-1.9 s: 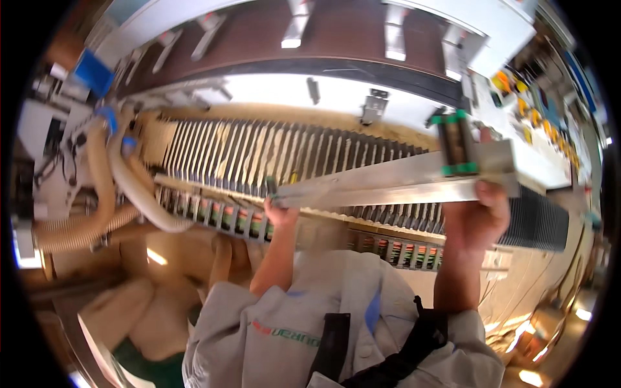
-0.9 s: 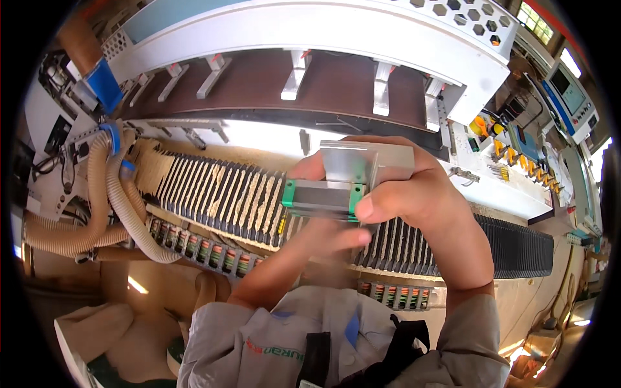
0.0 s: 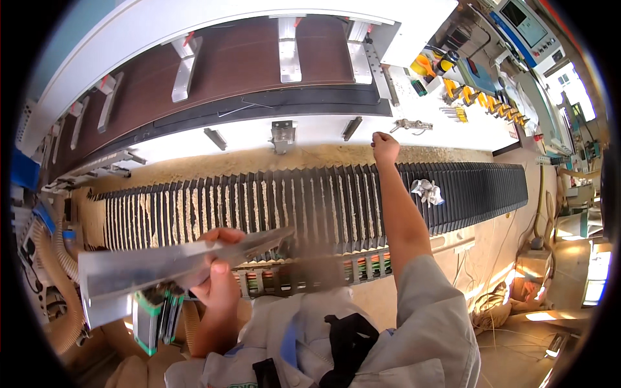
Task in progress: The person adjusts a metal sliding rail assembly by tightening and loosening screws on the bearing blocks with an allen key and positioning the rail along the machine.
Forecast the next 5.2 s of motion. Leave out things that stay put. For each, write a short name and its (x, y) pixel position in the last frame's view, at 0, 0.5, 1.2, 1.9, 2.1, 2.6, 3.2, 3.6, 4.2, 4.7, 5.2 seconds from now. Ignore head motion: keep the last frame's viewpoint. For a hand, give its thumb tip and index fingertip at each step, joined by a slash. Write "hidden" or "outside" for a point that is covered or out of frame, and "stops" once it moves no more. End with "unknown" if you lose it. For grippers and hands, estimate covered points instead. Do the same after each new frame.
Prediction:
metal rail with green bearing blocks: (165, 270) (176, 253) (169, 255) (172, 257) (176, 242) (230, 253) (266, 267) (255, 275) (236, 275) (235, 273) (119, 276)
left hand: (223, 266)/(213, 230) (209, 255)/(205, 218) (218, 251)/(211, 218) (232, 248)/(226, 217) (252, 237)/(247, 209) (299, 286)/(302, 265) (300, 306)/(300, 278) (287, 309)/(279, 286) (276, 322)/(266, 284) (273, 315)/(260, 284) (197, 299)/(188, 271)
right hand: (375, 133)/(376, 133) (356, 120)/(364, 121) (360, 119)/(361, 122) (374, 124)/(371, 126) (370, 128)/(365, 131) (274, 291)/(276, 285) (285, 343)/(281, 339) (278, 359)/(272, 367) (264, 370)/(262, 382) (261, 356)/(250, 362) (363, 205)/(362, 202)

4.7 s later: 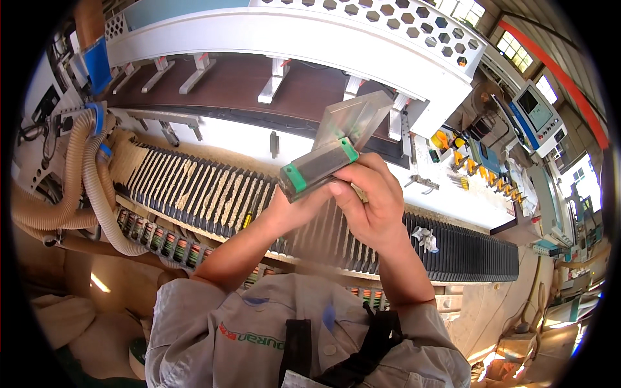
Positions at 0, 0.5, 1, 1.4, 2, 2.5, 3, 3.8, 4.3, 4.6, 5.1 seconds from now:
metal rail with green bearing blocks: (336, 145) (231, 137) (183, 183) (190, 168) (208, 158) (217, 156) (202, 153) (224, 144) (217, 142) (219, 139) (221, 139)
small L-shaped allen key: (317, 132) (317, 132) (317, 132) (317, 132) (317, 132) (317, 132) (317, 131) (261, 130) (246, 121) (245, 122) (256, 120)
left hand: (338, 185)/(340, 161) (278, 178)/(278, 165) (213, 195)/(209, 176) (215, 179)/(209, 159) (239, 167)/(228, 152) (230, 166)/(220, 145) (237, 153)/(224, 149) (254, 157)/(236, 128) (243, 155)/(232, 129) (248, 148)/(233, 121) (249, 149)/(239, 129)
right hand: (334, 187)/(338, 170) (387, 176)/(385, 177) (311, 250)/(312, 248) (299, 244)/(301, 244) (307, 244)/(309, 243) (318, 155)/(320, 154) (323, 136)/(325, 136) (261, 126)/(254, 135) (243, 125)/(237, 136) (240, 128)/(236, 135) (253, 120)/(246, 128)

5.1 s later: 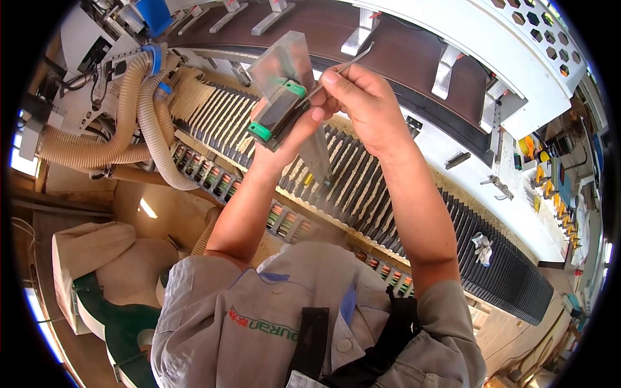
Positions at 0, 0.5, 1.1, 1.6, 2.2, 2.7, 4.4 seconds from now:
metal rail with green bearing blocks: (287, 92) (289, 90) (293, 90) (295, 89) (296, 90) (306, 88) (302, 120)
small L-shaped allen key: (335, 75) (333, 74) (331, 71) (331, 67) (335, 68) (362, 69) (476, 156)
left hand: (322, 110)/(312, 82) (324, 111)/(315, 89) (324, 112)/(314, 86) (327, 115)/(311, 72) (329, 118)/(313, 70) (334, 116)/(323, 92) (268, 115)/(269, 72)
right hand: (331, 74)/(321, 83) (329, 75)/(321, 84) (326, 78)/(320, 87) (328, 73)/(320, 85) (329, 74)/(323, 85) (362, 72)/(351, 79) (469, 156)/(468, 160)

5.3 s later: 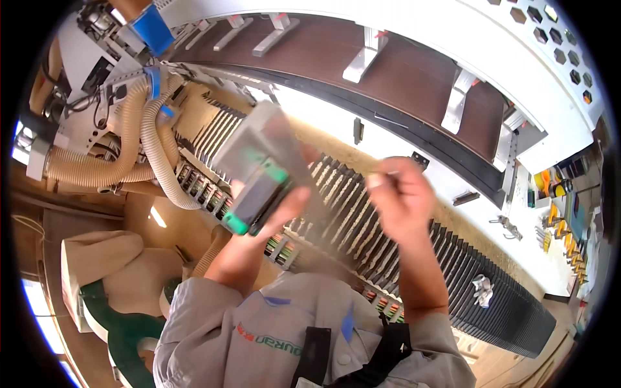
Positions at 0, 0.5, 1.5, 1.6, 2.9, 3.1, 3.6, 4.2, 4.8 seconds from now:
metal rail with green bearing blocks: (267, 170) (264, 163) (248, 169) (246, 169) (247, 174) (248, 178) (250, 177) (243, 186) (243, 188)
small L-shaped allen key: (388, 175) (306, 194) (282, 187) (283, 185) (275, 187) (278, 186) (288, 191) (295, 190) (283, 183)
left hand: (300, 198)/(282, 141) (298, 190)/(280, 159) (279, 196)/(265, 168) (279, 196)/(264, 168) (277, 194)/(265, 176) (274, 196)/(269, 176) (278, 194)/(271, 179) (273, 205)/(268, 191) (277, 206)/(276, 194)
right hand: (395, 175)/(395, 171) (285, 193)/(288, 183) (266, 204)/(266, 195) (266, 203)/(267, 194) (257, 201)/(262, 195) (260, 199)/(264, 192) (286, 201)/(276, 198) (313, 176)/(293, 179) (298, 167)/(282, 178)

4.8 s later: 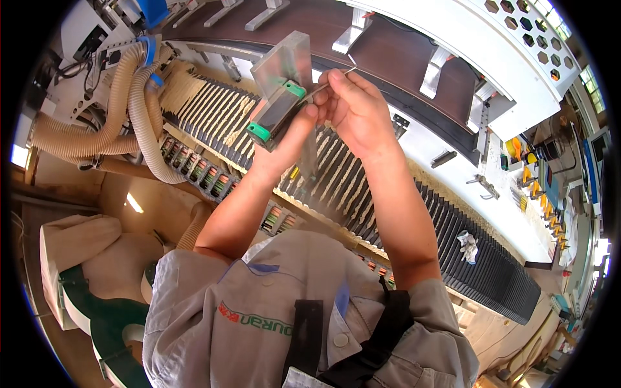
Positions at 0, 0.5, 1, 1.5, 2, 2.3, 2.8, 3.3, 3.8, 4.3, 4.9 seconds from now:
metal rail with green bearing blocks: (286, 90) (289, 89) (290, 89) (291, 90) (288, 87) (287, 87) (290, 86) (292, 87) (291, 89) (261, 100) (282, 106)
small L-shaped allen key: (325, 85) (327, 82) (327, 82) (328, 82) (335, 75) (340, 74) (332, 72) (332, 74) (331, 78) (416, 155) (437, 125)
left hand: (315, 106)/(315, 97) (317, 105)/(319, 90) (316, 107)/(315, 93) (316, 106)/(314, 94) (319, 103)/(317, 89) (313, 103)/(311, 91) (319, 101)/(321, 84) (321, 103)/(320, 87) (322, 108)/(319, 94) (288, 111)/(273, 83) (256, 113)/(253, 85)
right hand: (340, 71)/(323, 82) (341, 66)/(324, 77) (338, 67)/(324, 80) (340, 67)/(326, 80) (345, 60)/(329, 73) (350, 58)/(334, 71) (342, 57)/(326, 72) (340, 59)/(326, 73) (338, 65)/(326, 79) (425, 137)/(419, 134) (436, 123)/(437, 125)

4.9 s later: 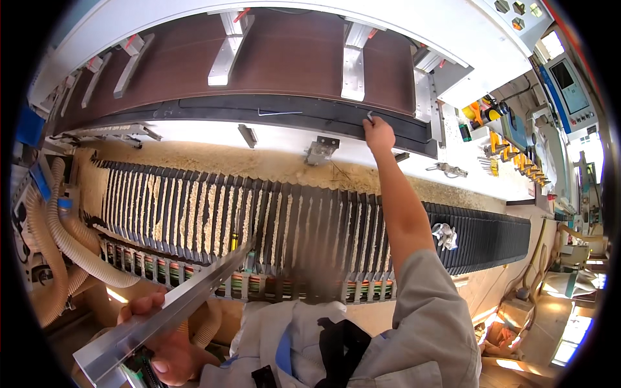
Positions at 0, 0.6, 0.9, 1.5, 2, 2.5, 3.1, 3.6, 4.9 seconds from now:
metal rail with green bearing blocks: (165, 312) (167, 300) (159, 306) (155, 324) (155, 323) (155, 320) (155, 330) (143, 320) (147, 314)
small L-shaped allen key: (372, 120) (336, 106) (336, 103) (346, 110) (348, 110) (363, 111) (349, 113) (215, 291) (162, 328)
left hand: (158, 373)/(123, 301) (152, 363)/(119, 300) (154, 360)/(121, 301) (172, 366)/(130, 304) (172, 366)/(128, 300) (169, 362)/(125, 296) (175, 360)/(129, 301) (184, 330)/(143, 274) (186, 327)/(164, 312)
right hand: (369, 120)/(372, 120) (333, 103)/(337, 102) (333, 105)/(339, 109) (342, 110)/(348, 112) (345, 111)/(351, 113) (354, 110)/(356, 113) (349, 117)/(354, 116) (197, 298)/(195, 295) (141, 324)/(154, 321)

